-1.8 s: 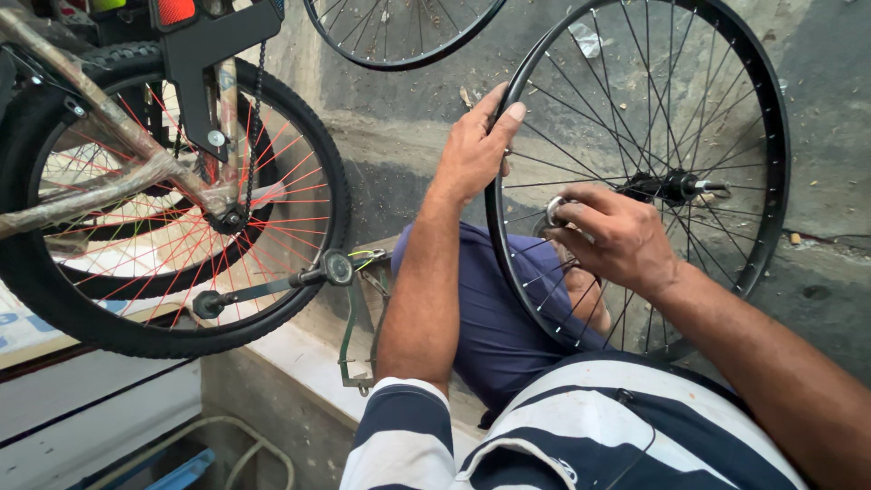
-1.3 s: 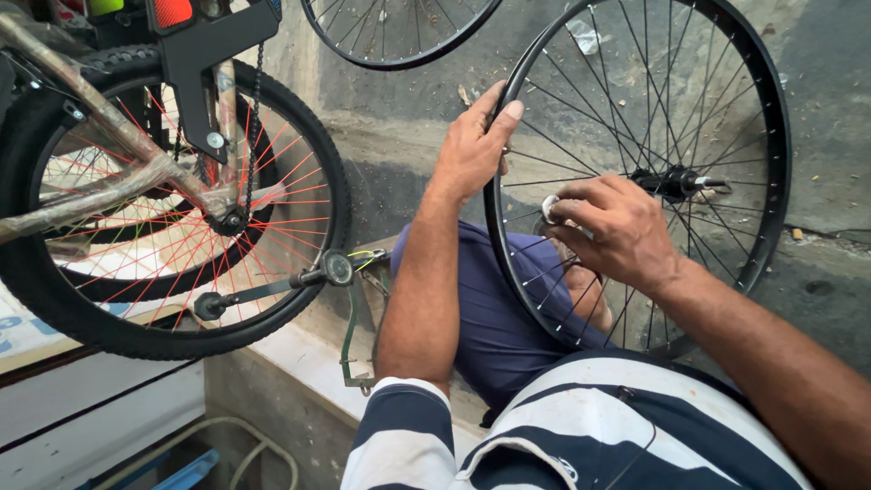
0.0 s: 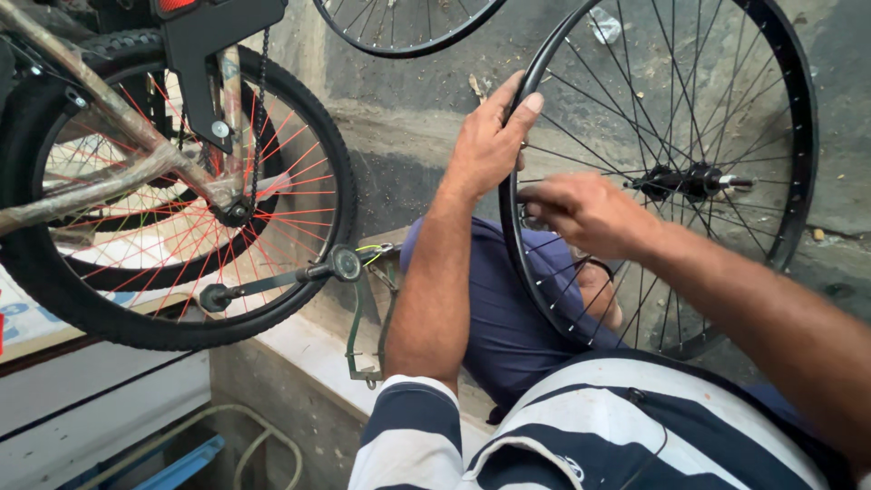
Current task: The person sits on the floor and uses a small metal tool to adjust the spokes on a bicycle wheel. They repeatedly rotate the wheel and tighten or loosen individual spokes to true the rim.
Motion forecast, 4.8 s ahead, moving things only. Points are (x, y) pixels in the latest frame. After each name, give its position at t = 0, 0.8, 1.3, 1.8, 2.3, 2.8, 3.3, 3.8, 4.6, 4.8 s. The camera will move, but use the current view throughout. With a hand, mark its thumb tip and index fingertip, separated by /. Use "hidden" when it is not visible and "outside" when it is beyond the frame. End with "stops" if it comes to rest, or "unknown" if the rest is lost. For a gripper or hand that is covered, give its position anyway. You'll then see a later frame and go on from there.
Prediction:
small round metal spoke wrench: (532, 214) (531, 213) (527, 211) (530, 208) (545, 206) (566, 196) (525, 222) (531, 216) (534, 218) (530, 212)
left hand: (539, 99)/(527, 73) (539, 97)/(530, 69) (529, 94)/(527, 73) (523, 94)/(525, 78) (518, 105)/(517, 87) (522, 126)/(505, 86) (506, 106)/(505, 90) (523, 104)/(518, 87) (524, 99)/(519, 85) (523, 97)/(518, 84)
right hand: (534, 210)/(520, 195) (544, 238)/(535, 208) (526, 238)/(530, 218) (519, 239)/(501, 213) (539, 203)/(530, 194) (571, 221)/(566, 194) (527, 224)/(519, 207) (546, 228)/(529, 198) (543, 241)/(535, 215) (533, 233)/(532, 200)

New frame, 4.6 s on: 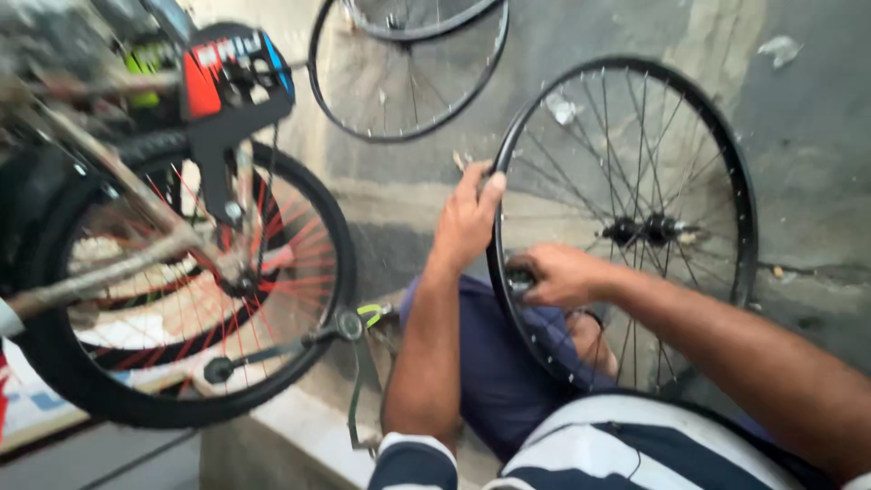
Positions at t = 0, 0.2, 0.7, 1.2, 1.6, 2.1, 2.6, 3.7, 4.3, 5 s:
small round metal spoke wrench: (519, 279) (514, 274) (541, 253) (511, 254) (498, 261) (501, 269) (499, 265) (500, 252) (504, 255) (506, 264)
left hand: (498, 178)/(493, 167) (496, 177)/(492, 166) (508, 254)/(476, 217) (485, 176)/(483, 158) (486, 178)/(484, 159) (486, 176)/(479, 160) (481, 185)/(477, 171) (483, 193)/(476, 175) (490, 190)/(484, 177) (492, 191)/(482, 177)
right hand: (528, 300)/(520, 276) (518, 293)/(515, 263) (535, 257)/(533, 248) (514, 275)/(512, 258) (500, 277)/(500, 263) (499, 278)/(502, 256) (501, 278)/(506, 260) (496, 250)/(491, 244) (513, 266)/(502, 246) (513, 270)/(504, 253)

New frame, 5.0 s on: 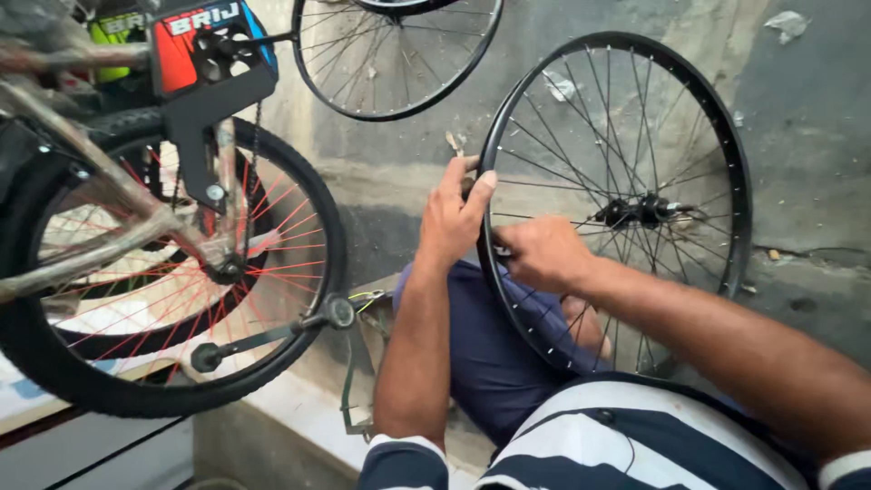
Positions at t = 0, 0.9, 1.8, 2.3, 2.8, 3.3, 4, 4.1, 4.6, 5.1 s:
small round metal spoke wrench: (502, 249) (554, 187) (514, 210) (492, 223) (501, 229) (507, 229) (513, 230) (500, 230) (499, 225) (512, 204)
left hand: (490, 173)/(479, 159) (490, 236)/(460, 190) (479, 185)/(472, 159) (483, 181)/(474, 156) (492, 182)/(479, 157) (507, 248)/(481, 213) (489, 180)/(481, 156) (488, 181)/(480, 157) (490, 176)/(479, 155) (511, 241)/(482, 192)
right hand: (510, 255)/(500, 238) (556, 196)/(551, 187) (489, 234)/(496, 221) (489, 247)/(478, 214) (517, 230)/(509, 212) (505, 229)/(495, 219) (516, 247)/(518, 230) (506, 229)/(504, 222) (502, 248)/(506, 229) (515, 210)/(515, 200)

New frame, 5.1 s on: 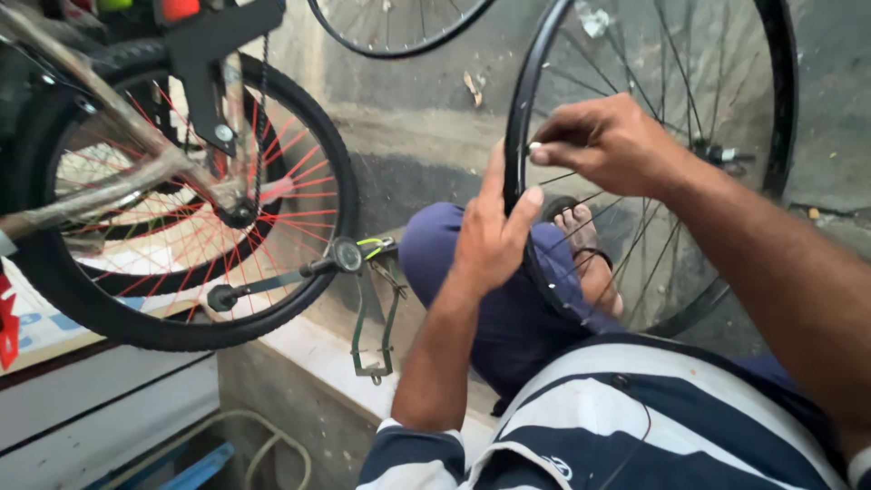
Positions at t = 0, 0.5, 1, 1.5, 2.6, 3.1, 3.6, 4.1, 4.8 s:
black spoked bicycle wheel without tire: (656, 147) (658, 142) (666, 155) (664, 157) (669, 152) (666, 151) (663, 152) (650, 154) (692, 154)
small round metal spoke wrench: (536, 150) (580, 89) (526, 183) hidden (529, 184) (557, 176) (557, 176) hidden hidden
left hand: (532, 189)/(504, 136) (524, 134)/(511, 97) (518, 123)/(511, 97) (520, 121)/(512, 101) (520, 121)/(511, 107) (534, 196)/(499, 147) (526, 128)/(509, 80) (534, 122)/(513, 82) (542, 135)/(545, 89)
right hand: (539, 156)/(539, 145) (580, 98)/(585, 91) (525, 172)/(522, 168) (523, 188)/(534, 187) (521, 203)/(514, 191) (561, 162)/(548, 154) (557, 161)/(556, 147) (643, 117)/(619, 112) (549, 273)/(555, 202)

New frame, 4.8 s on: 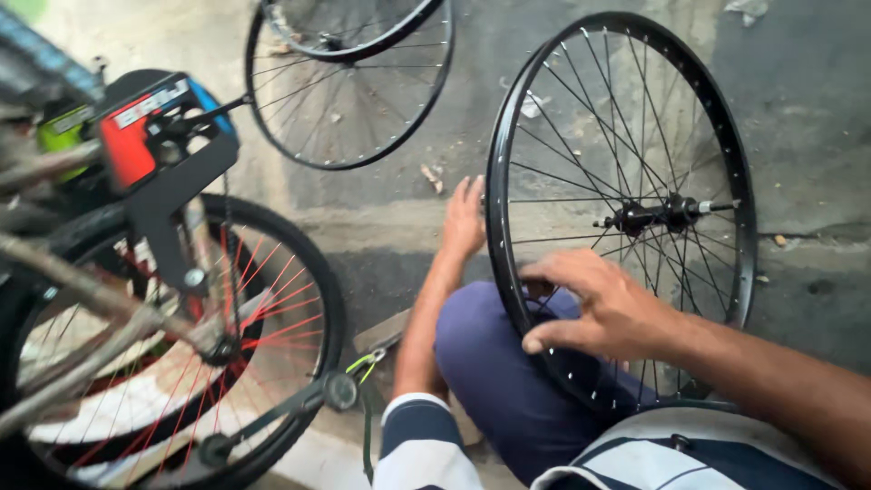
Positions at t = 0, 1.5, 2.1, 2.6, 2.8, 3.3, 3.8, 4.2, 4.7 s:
black spoked bicycle wheel without tire: (631, 212) (599, 193) (604, 199) (603, 200) (603, 200) (606, 201) (609, 203) (610, 201) (601, 204)
small round metal spoke wrench: hidden (506, 237) (512, 248) (511, 240) (507, 239) (503, 253) (491, 258) (495, 253) (530, 216)
left hand: (495, 202)/(487, 162) (452, 151)/(443, 139) (461, 155)/(452, 148) (458, 157)/(449, 148) (458, 157)/(448, 149) (460, 158)/(451, 149) (467, 158)/(455, 151) (467, 157)/(455, 149) (468, 225)/(440, 198)
right hand: (531, 349)/(521, 277) (508, 265)/(512, 242) (512, 273)/(513, 249) (513, 265)/(512, 243) (516, 260)/(508, 239) (514, 276)/(509, 256) (503, 272)/(486, 240) (500, 279)/(497, 253) (524, 242)/(526, 225)

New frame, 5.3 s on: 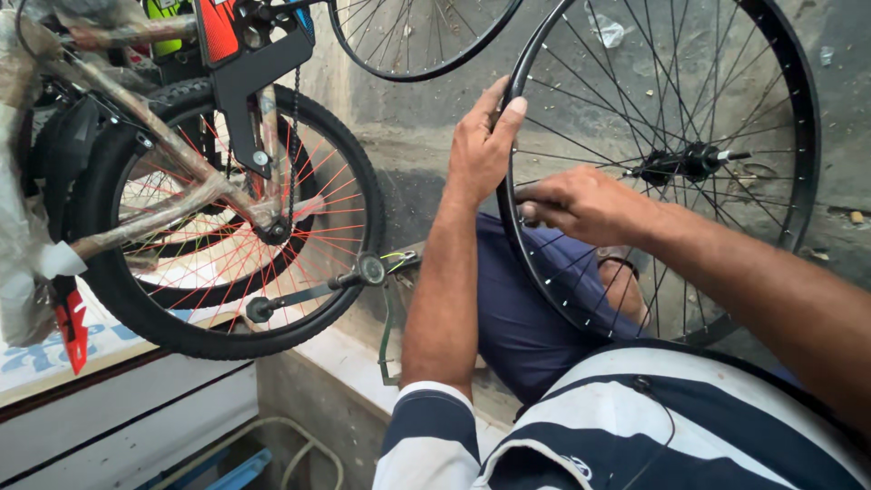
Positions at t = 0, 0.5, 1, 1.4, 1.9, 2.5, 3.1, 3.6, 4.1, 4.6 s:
black spoked bicycle wheel without tire: (667, 161) (669, 157) (675, 162) (675, 155) (673, 159) (680, 160) stops
small round metal spoke wrench: (528, 214) (535, 210) (546, 215) (548, 219) (587, 203) (553, 217) hidden hidden (553, 219) (555, 220)
left hand: (519, 104)/(513, 81) (527, 98)/(522, 75) (534, 97)/(522, 78) (542, 99)/(528, 76) (541, 176)/(509, 142) (544, 98)/(533, 70) (549, 96)/(536, 67) (546, 91)/(534, 71) (545, 83)/(537, 66) (544, 91)/(538, 73)
right hand: (531, 217)/(523, 202) (551, 227)/(540, 210) (557, 240)/(558, 217) (548, 251)/(539, 222) (590, 211)/(580, 196) (561, 235)/(556, 213) (546, 237)/(552, 231) (555, 228)/(553, 214) (557, 245)/(541, 207) (552, 240)/(556, 232)

